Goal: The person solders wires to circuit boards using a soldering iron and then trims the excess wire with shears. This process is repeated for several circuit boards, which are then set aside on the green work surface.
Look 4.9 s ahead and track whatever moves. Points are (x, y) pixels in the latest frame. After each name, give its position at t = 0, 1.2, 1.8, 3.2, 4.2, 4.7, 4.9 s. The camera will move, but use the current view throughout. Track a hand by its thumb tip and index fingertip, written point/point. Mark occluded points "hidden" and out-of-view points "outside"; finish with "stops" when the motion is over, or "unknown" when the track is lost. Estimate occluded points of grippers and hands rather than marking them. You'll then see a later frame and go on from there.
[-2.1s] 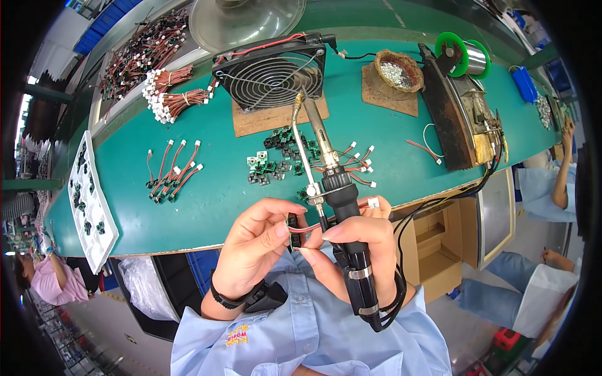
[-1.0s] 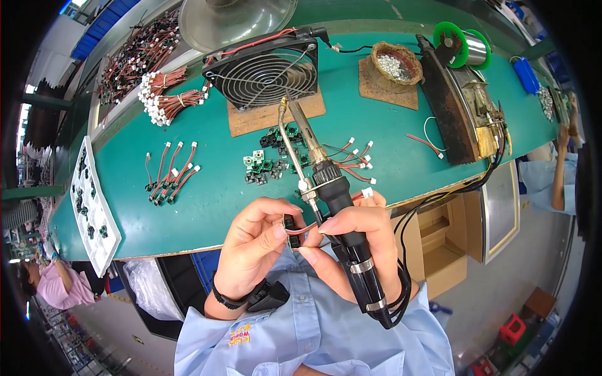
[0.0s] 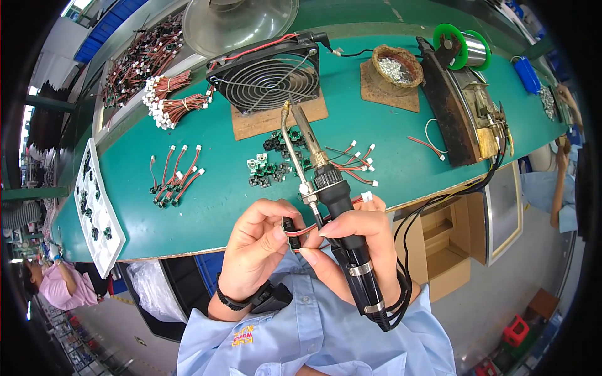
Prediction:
black soldering iron with solder feed tube: (336, 199) (336, 198) (359, 185) (351, 264) (352, 269) (420, 150) (415, 160)
small green circuit board pair with wire lead: (292, 234) (292, 234) (292, 232) (272, 202) (272, 203) (259, 219) (252, 216)
red and black wire with white connector: (315, 249) (318, 247) (328, 235) (298, 185) (301, 183) (310, 209) (296, 206)
left hand: (277, 235)/(287, 214) (279, 235)/(288, 216) (286, 234)/(294, 222) (270, 207)/(264, 204) (271, 210)/(265, 206) (250, 216)/(260, 216) (243, 218)/(253, 211)
right hand: (307, 248)/(330, 228) (308, 247)/(331, 230) (316, 245)/(342, 211) (341, 284)/(348, 262) (339, 295)/(354, 269) (407, 151)/(422, 125) (399, 166)/(415, 139)

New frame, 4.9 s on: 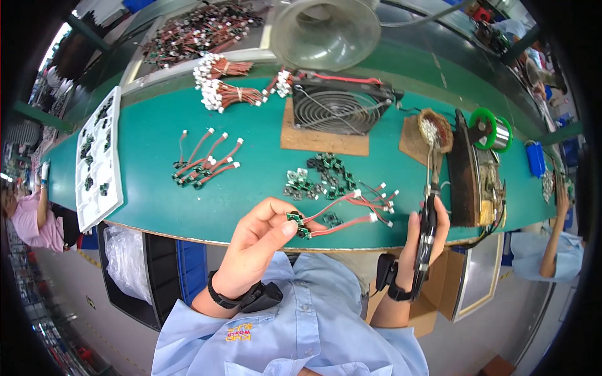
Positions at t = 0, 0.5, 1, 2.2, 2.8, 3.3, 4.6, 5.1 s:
black soldering iron with solder feed tube: (429, 214) (423, 223) (412, 217) (420, 198) (429, 212) (419, 208) (396, 209) (397, 209)
small green circuit board pair with wire lead: (298, 224) (190, 181) stops
red and black wire with white connector: (342, 226) (215, 182) stops
small green circuit board pair: (331, 220) (331, 220) (331, 220) (331, 220) (331, 220) (328, 224) (347, 249) (350, 248)
red and black wire with white connector: hidden hidden hidden hidden (404, 224) (400, 229) (370, 254) (375, 253)
left hand: (290, 222)/(299, 219) (183, 192)/(173, 177) (268, 235)/(266, 224) (279, 225)/(273, 222) (311, 223)/(313, 213) (323, 229)/(328, 220) (342, 239)/(348, 231) (345, 242)/(351, 231)
right hand: (415, 215)/(435, 197) (408, 224)/(428, 208) (388, 223)/(401, 214) (399, 206)/(413, 199) (400, 229)/(425, 217) (390, 230)/(416, 214) (355, 254)/(395, 233) (358, 253)/(397, 231)

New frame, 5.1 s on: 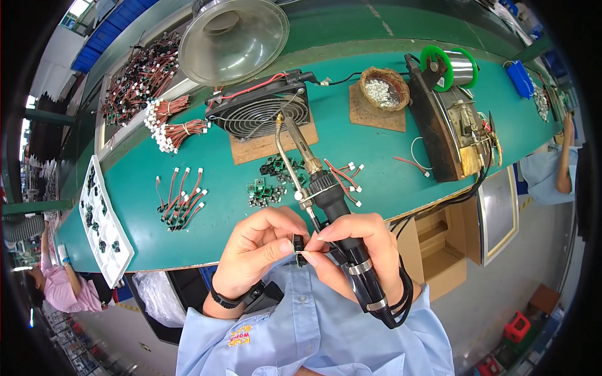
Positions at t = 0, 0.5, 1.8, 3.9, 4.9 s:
black soldering iron with solder feed tube: (332, 202) (335, 201) (362, 254) hidden (400, 186)
small green circuit board pair: (299, 250) hidden (281, 207) (280, 207) (258, 208)
red and black wire with white connector: (318, 252) (320, 250) (308, 184) (307, 183) (283, 181)
right hand: (307, 252)/(330, 229) (310, 252)/(333, 228) (349, 283)/(369, 245) unknown

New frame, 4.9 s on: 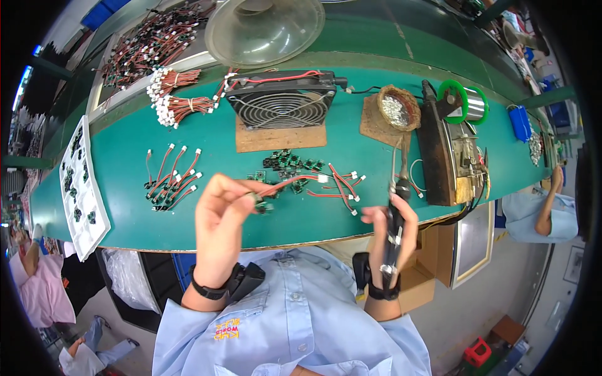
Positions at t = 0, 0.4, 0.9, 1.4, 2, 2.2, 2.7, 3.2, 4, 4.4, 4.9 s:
black soldering iron with solder feed tube: (399, 202) (355, 179) (390, 189) (367, 203) (357, 206) (351, 206) (343, 209) (338, 207) stops
small green circuit board pair: (261, 202) (252, 210) (260, 216) (322, 241) (304, 236) (299, 240) (297, 242) stops
red and black wire with white connector: (293, 180) (275, 184) (286, 196) (303, 211) (324, 230) (321, 234) (313, 235) (303, 239) (305, 238) (303, 238) (309, 238)
red and black wire with white connector: (327, 196) (327, 196) (364, 199) (339, 241) (335, 254) (330, 258) (324, 262) (320, 264) (323, 264) (324, 262) (324, 259)
left hand: (253, 201)/(246, 197) (247, 212)/(237, 206) (260, 218)/(252, 207) (311, 245)/(320, 231) (298, 235)/(304, 216) (288, 238)/(304, 220) (283, 236)/(298, 223) (281, 236)/(292, 222) (280, 237)/(292, 222) (282, 240)/(279, 218) (287, 239)/(289, 221)
right hand: (372, 213)/(392, 200) (343, 192)/(348, 179) (352, 207)/(378, 187) (330, 242)/(360, 215) (319, 255)/(352, 225) (313, 256)/(345, 229) (307, 262)/(338, 234) (303, 266)/(334, 234) (303, 266)/(336, 232) (305, 265)/(336, 230) (308, 264)/(333, 225)

